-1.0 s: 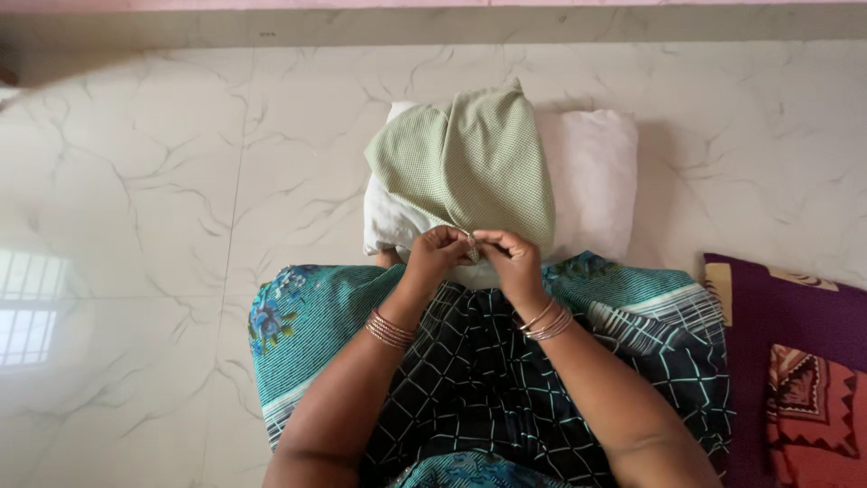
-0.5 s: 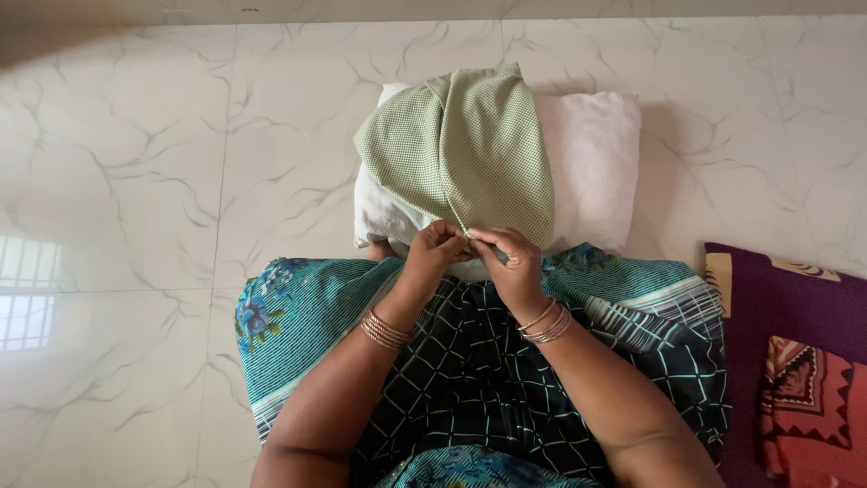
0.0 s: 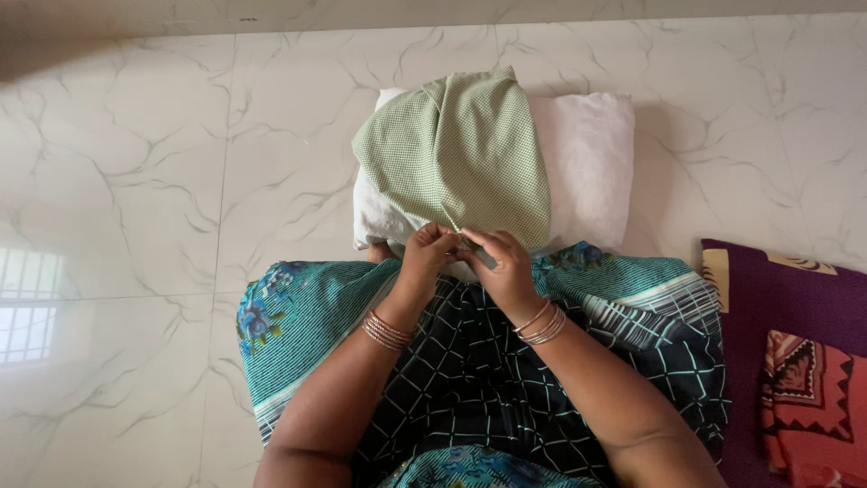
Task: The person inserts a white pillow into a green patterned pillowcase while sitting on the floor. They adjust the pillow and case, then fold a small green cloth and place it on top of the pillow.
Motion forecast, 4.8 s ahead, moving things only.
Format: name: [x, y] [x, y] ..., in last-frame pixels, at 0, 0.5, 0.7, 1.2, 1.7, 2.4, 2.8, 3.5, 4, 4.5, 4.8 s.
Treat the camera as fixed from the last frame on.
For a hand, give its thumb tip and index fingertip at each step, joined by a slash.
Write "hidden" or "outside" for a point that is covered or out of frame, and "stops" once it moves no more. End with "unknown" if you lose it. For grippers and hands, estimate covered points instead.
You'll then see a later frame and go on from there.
green checkered cloth: [455, 152] [461, 158] [494, 172] [550, 170] [578, 187] [566, 190] [583, 200] [530, 167] [519, 166] stops
left hand: [455, 233]/[454, 236] [462, 241]/[470, 220] [457, 236]/[459, 231] [444, 222]/[446, 219] [466, 234]/[470, 236] [479, 224]/[487, 206] [430, 180]/[432, 176] [336, 116]/[342, 119] [415, 251]/[409, 238] [473, 212]/[469, 175] [460, 195]/[429, 171]
right hand: [462, 254]/[465, 228] [517, 239]/[517, 237] [636, 212]/[640, 210] [742, 187]/[745, 191] [777, 192]/[778, 194] [753, 191]/[753, 191] [783, 194]/[788, 194] [769, 110]/[772, 114] [667, 209]/[668, 200] [488, 217]/[495, 180] [557, 180]/[581, 163]

